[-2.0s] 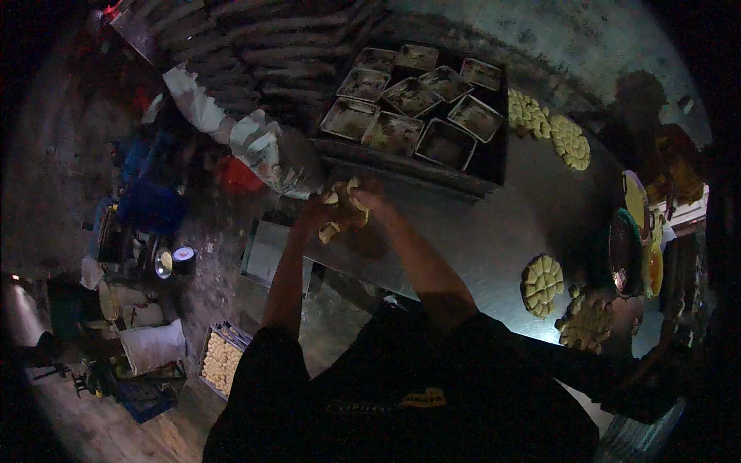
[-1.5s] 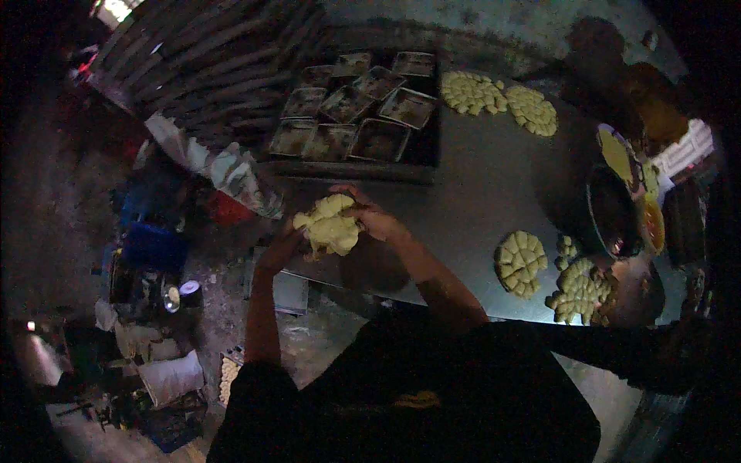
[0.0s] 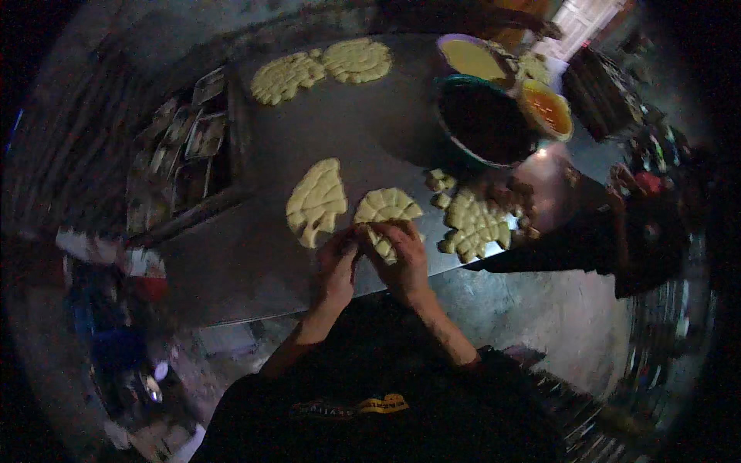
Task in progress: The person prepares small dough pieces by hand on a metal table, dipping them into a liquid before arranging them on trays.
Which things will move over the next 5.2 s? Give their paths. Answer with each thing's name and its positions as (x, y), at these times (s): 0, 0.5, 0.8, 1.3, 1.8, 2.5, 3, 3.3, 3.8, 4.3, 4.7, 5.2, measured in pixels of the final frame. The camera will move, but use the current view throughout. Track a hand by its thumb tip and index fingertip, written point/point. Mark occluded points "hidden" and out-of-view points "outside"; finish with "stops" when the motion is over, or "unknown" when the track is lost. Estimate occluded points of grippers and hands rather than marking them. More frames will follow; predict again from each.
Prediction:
small dough piece: (380, 243) (399, 274) (412, 294) hidden hidden (382, 227) (372, 251) (366, 266) (415, 257) (412, 256) (393, 262) hidden
left hand: (359, 243)/(358, 231) (417, 306)/(426, 277) (457, 299)/(458, 246) (373, 247)/(329, 220) (339, 263)/(310, 245) (359, 240)/(369, 221) (359, 273)/(358, 255) (349, 268)/(351, 252) (414, 265)/(412, 255) (405, 253)/(409, 247) (400, 272)/(394, 258) (314, 269)/(313, 247)
right hand: (369, 249)/(373, 225) (404, 286)/(397, 284) (438, 279)/(425, 288) (533, 103)/(533, 102) (527, 92)/(519, 91) (400, 201)/(385, 209) (377, 262)/(366, 242) (376, 288)/(364, 271) (430, 260)/(424, 250) (435, 260)/(427, 250) (407, 267)/(400, 253) (346, 288)/(325, 276)

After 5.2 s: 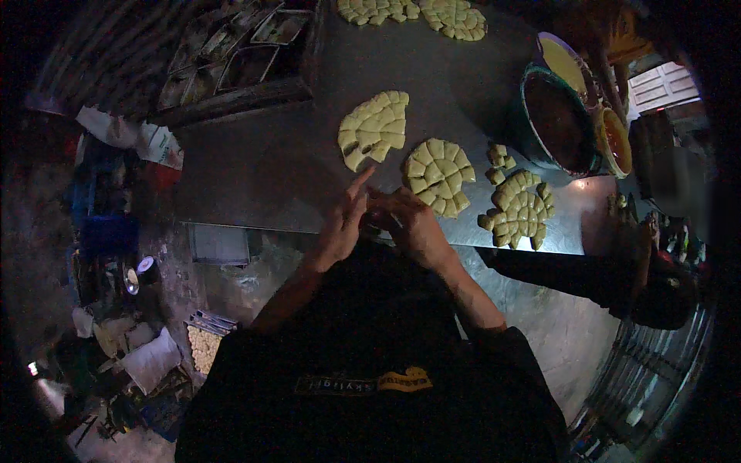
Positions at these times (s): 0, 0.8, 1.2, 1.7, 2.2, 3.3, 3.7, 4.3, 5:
small dough piece: hidden (352, 197) (487, 198) (547, 240) hidden (435, 199) (447, 206) (465, 218) (470, 217)
left hand: (360, 191)/(364, 168) (330, 192)/(335, 183) (507, 223)/(505, 193) (572, 248)/(571, 191) (389, 180)/(373, 154) (416, 188)/(423, 178) (410, 191)/(410, 181) (454, 205)/(456, 195) (465, 214)/(465, 206)
right hand: (384, 223)/(368, 202) (351, 205)/(349, 183) (479, 212)/(483, 196) (549, 232)/(538, 230) (598, 123)/(596, 131) (462, 170)/(448, 173) (431, 192)/(427, 164) (479, 230)/(482, 217) (486, 229)/(485, 212)

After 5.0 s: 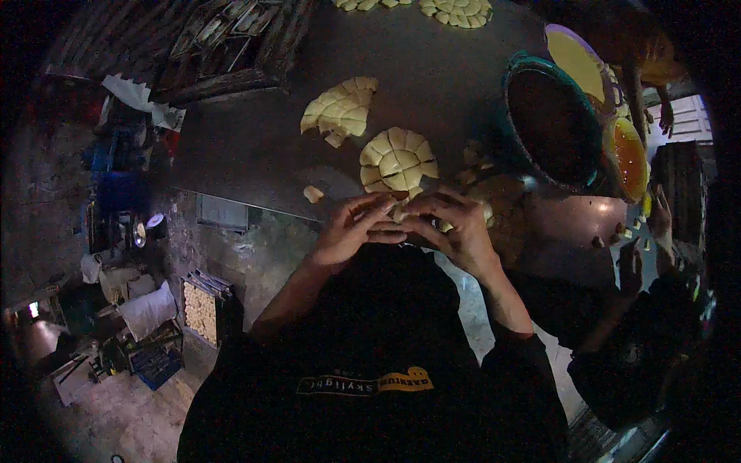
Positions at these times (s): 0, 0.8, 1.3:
small dough piece: (397, 213) (315, 215) (327, 194)
left hand: (389, 209)/(399, 200) (305, 198)/(306, 182) (250, 176)/(258, 165)
right hand: (415, 229)/(412, 210) (325, 219)/(317, 205) (327, 206)/(324, 186)

